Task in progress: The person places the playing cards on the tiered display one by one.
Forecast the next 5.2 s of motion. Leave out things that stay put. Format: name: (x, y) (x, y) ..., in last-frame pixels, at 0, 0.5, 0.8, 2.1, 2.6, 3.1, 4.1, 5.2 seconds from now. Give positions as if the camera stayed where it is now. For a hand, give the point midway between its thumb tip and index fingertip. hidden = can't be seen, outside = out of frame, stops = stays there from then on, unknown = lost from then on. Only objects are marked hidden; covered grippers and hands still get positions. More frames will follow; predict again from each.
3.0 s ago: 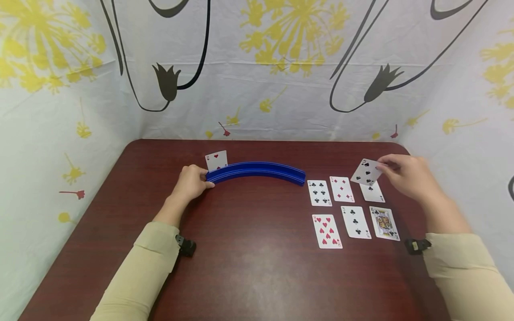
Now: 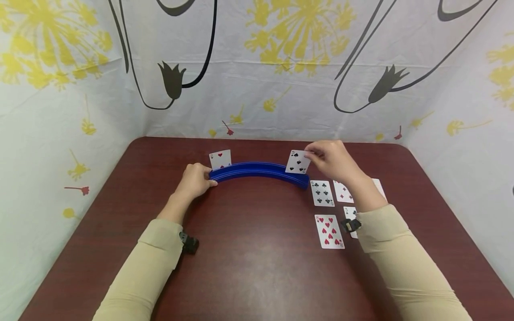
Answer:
five of spades playing card: (298, 161) (284, 163) (279, 163) (258, 167) (250, 167) (241, 167) (228, 168) hidden
right hand: (309, 154) (293, 155) (289, 156) (267, 159) (259, 159) (250, 159) (236, 160) unknown

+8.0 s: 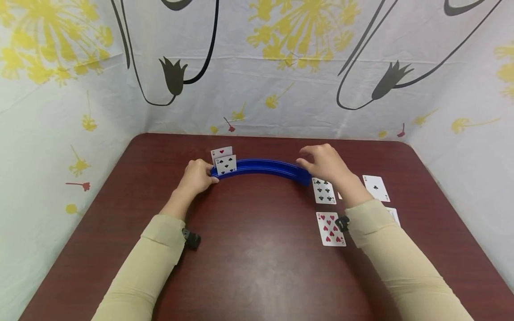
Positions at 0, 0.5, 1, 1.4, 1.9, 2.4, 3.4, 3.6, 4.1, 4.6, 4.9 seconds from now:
right hand: (303, 158) (312, 158) (320, 157) (328, 158) (336, 160) (345, 162) (363, 167) (367, 168) (375, 174) (380, 181) (381, 183)

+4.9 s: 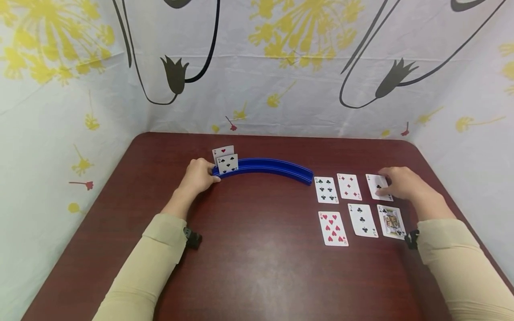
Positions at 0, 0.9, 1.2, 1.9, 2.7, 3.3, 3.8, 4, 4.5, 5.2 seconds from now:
ace of clubs playing card: (379, 187) (379, 187) (379, 187) (379, 187) (380, 185) (381, 184) (382, 176) (380, 169) (369, 158) (347, 151)
right hand: (384, 183) (382, 183) (384, 183) (381, 184) (384, 183) (388, 172) (392, 165) (392, 160) (383, 149) (361, 141)

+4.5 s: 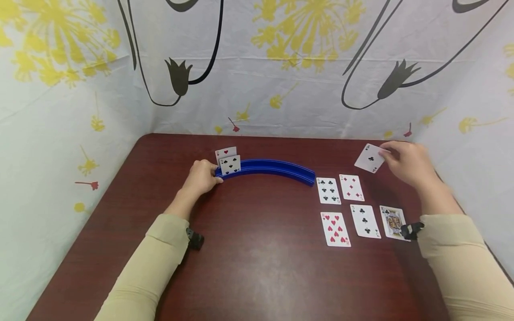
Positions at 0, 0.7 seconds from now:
ace of clubs playing card: (371, 158) (349, 151)
right hand: (385, 150) (363, 142)

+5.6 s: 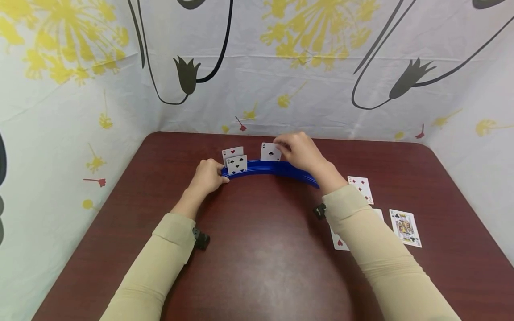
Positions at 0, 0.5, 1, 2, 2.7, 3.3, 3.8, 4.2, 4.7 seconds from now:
right hand: (279, 145) (276, 146) (285, 148) (303, 150) (315, 152) (326, 155) (333, 158) (339, 162) (345, 166)

